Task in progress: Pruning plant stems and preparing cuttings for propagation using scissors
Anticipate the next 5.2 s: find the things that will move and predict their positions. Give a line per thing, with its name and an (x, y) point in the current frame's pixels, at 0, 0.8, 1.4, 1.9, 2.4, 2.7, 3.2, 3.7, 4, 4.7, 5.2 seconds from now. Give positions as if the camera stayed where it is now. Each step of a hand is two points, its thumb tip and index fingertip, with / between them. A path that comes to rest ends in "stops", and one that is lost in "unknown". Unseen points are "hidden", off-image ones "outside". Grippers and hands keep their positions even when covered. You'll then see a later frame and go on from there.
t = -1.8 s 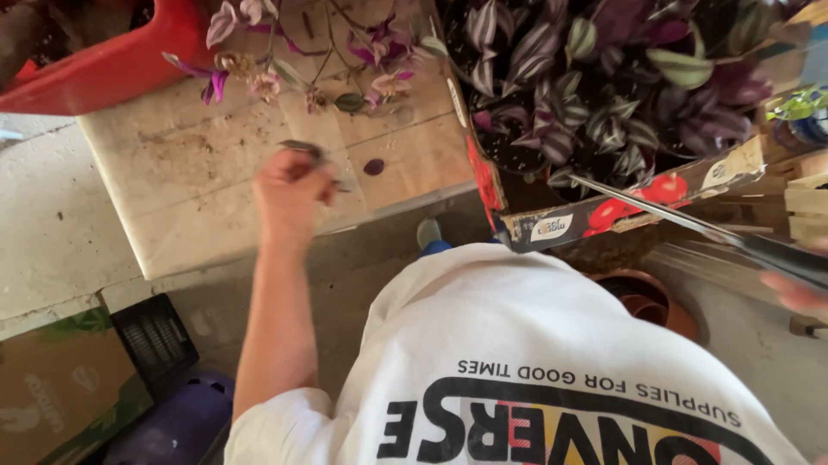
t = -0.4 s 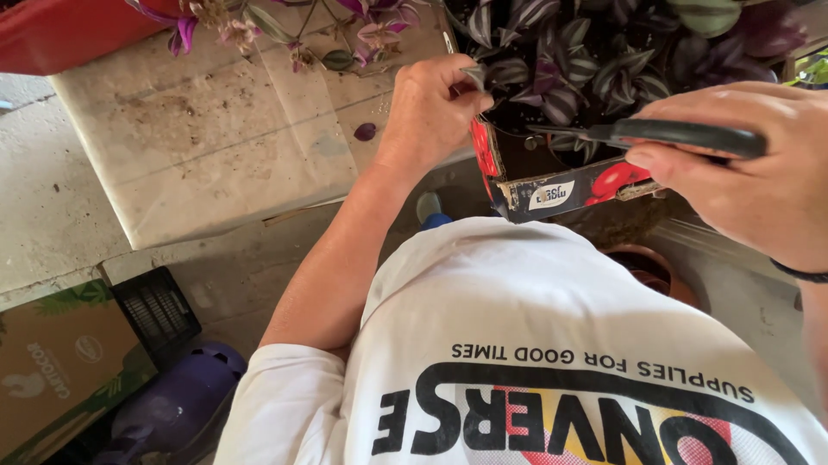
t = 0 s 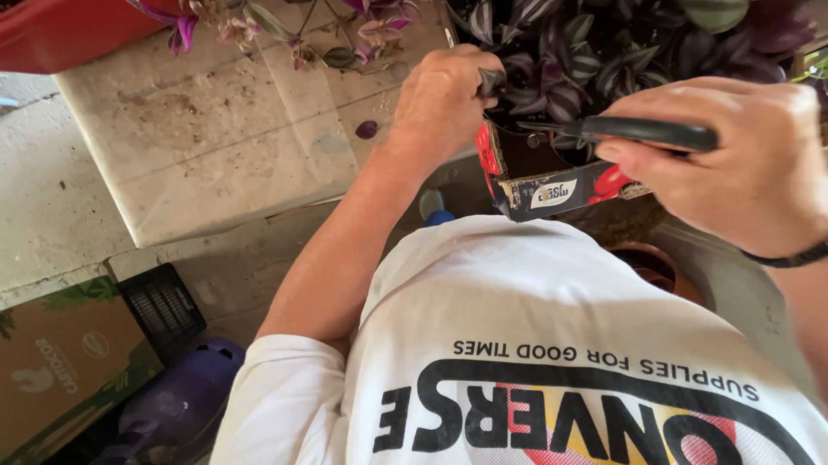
black and red scissors: (595, 128) (589, 83) (619, 98) (631, 103) (626, 128) (615, 153) (609, 156) (652, 145) (699, 152) (735, 192) (754, 209)
small dark-leaved cutting: (490, 81) (503, 100) hidden hidden hidden hidden hidden (516, 128) (514, 134) (521, 128) hidden
left hand: (485, 102)/(501, 80) (468, 108)/(508, 98) (468, 111)/(509, 115) (476, 108)/(498, 110) (465, 120)/(473, 131) (462, 117)/(485, 127) (454, 117)/(470, 128) (448, 120)/(474, 124) (452, 115)/(473, 132) (480, 154)/(515, 116) (503, 145)/(522, 141)
right hand: (598, 135)/(611, 115) (592, 82)/(601, 78) (631, 92)/(631, 84) (650, 90)/(653, 85) (631, 136)/(642, 125) (624, 173)/(630, 157) (645, 174)/(625, 152) (662, 163)/(666, 138) (765, 201)/(770, 159) (808, 238)/(793, 208) (815, 249)/(818, 208)

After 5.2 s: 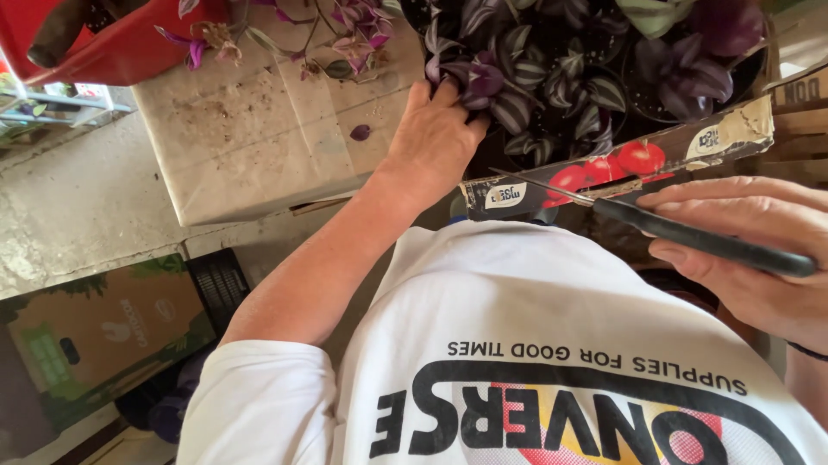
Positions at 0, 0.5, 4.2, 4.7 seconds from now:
black and red scissors: (608, 208) (626, 208) hidden hidden
stem cutting with green striped leaf: (336, 68) (336, 68) (390, 137) (415, 147)
left hand: (447, 147)/(466, 144) (441, 152)/(447, 169) (376, 109)/(369, 81) (414, 117)/(418, 94)
right hand: (662, 249)/(660, 208) (681, 241)/(678, 215) unknown

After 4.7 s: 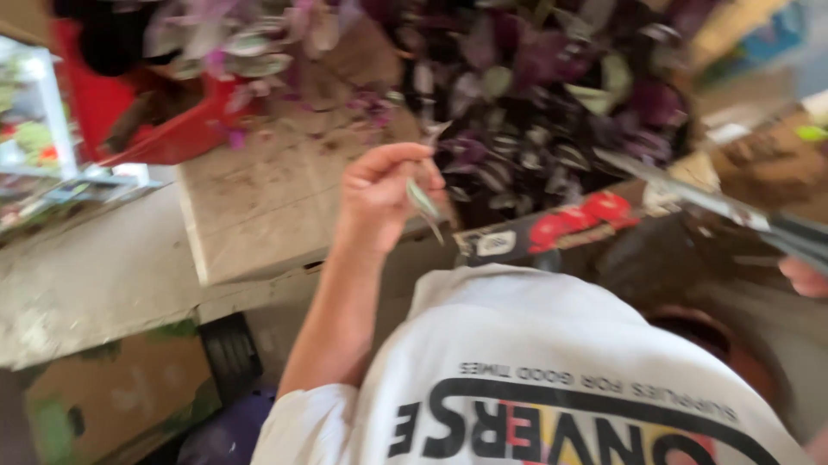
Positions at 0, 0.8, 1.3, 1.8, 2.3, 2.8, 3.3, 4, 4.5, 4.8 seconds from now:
black and red scissors: hidden (805, 238) (719, 175) (663, 181) (709, 130) (692, 171) (718, 152) (673, 177) (728, 153) (735, 157)
stem cutting with green striped leaf: (423, 194) (456, 144) (633, 89) (629, 122) (636, 133) (638, 129) (639, 139) (638, 133) (640, 137) hidden
left hand: (421, 170)/(424, 153) (455, 162)/(448, 152) (619, 130)/(621, 129) (611, 139)/(616, 136) (609, 144)/(619, 143) (608, 143)/(621, 141) (614, 151)/(623, 149) (614, 143)/(626, 140) (599, 143)/(620, 143) (585, 150)/(617, 144)

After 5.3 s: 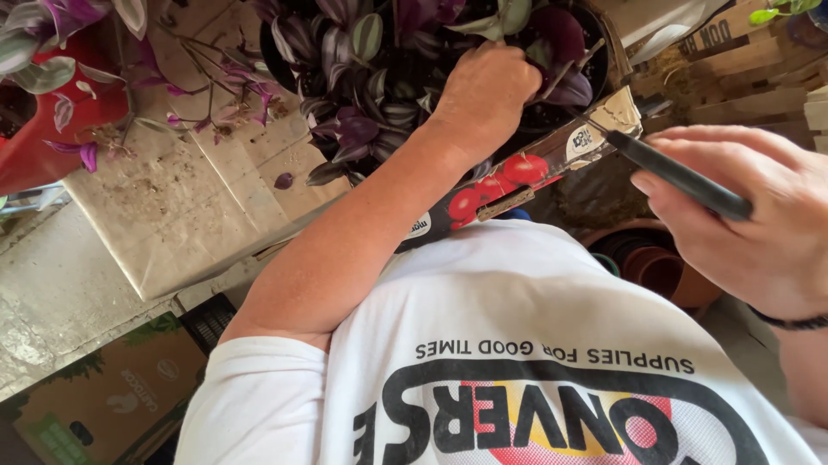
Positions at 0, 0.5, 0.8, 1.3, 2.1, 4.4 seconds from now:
black and red scissors: (627, 146) (609, 170) (713, 199) (682, 198) hidden hidden
left hand: (477, 103)/(503, 105) (477, 95)/(504, 102) (459, 100)/(484, 106) (531, 185)/(532, 121) (545, 158)/(537, 123) (505, 166)/(524, 132)
right hand: (641, 167)/(655, 156) (620, 183)/(630, 169) (779, 243)/(780, 203) (735, 241)/(726, 232) unknown

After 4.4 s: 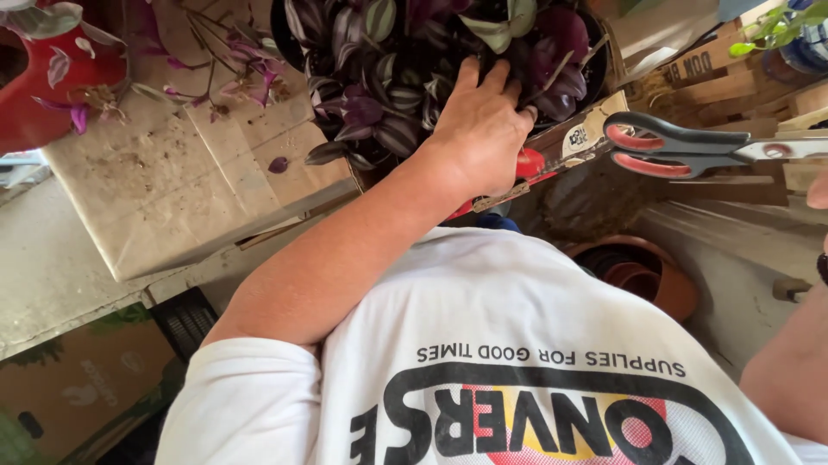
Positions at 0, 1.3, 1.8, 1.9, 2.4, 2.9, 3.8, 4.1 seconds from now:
black and red scissors: hidden hidden hidden hidden (299, 152) (226, 180) stops
left hand: (504, 153)/(524, 124) (515, 155)/(507, 155) (511, 175)/(519, 144) (512, 188)/(532, 128) (270, 182)/(295, 170) (199, 194)/(209, 187) (378, 169)/(376, 139) (466, 182)/(496, 73)

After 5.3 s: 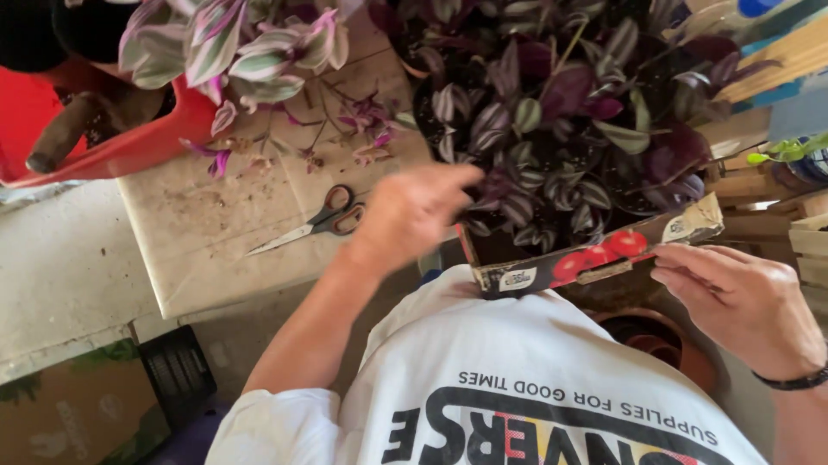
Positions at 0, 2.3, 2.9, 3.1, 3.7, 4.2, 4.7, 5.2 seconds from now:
black and red scissors: (314, 225) (314, 225) (314, 225) (314, 225) (314, 225) (308, 233) (336, 250) (373, 266)
left hand: (461, 200)/(480, 176) (430, 238)/(456, 213) (230, 207)/(255, 191) (270, 249)/(266, 231) (259, 230)/(254, 222) (250, 240)/(259, 235) (245, 252)/(264, 249) (217, 167)/(227, 145)
right hand: (658, 279)/(656, 253) (386, 207)/(394, 148) (297, 262)/(286, 242) (314, 257)/(298, 234) (318, 284)/(317, 264) (315, 254)/(303, 238) (347, 271)/(317, 236) (327, 298)/(321, 253)

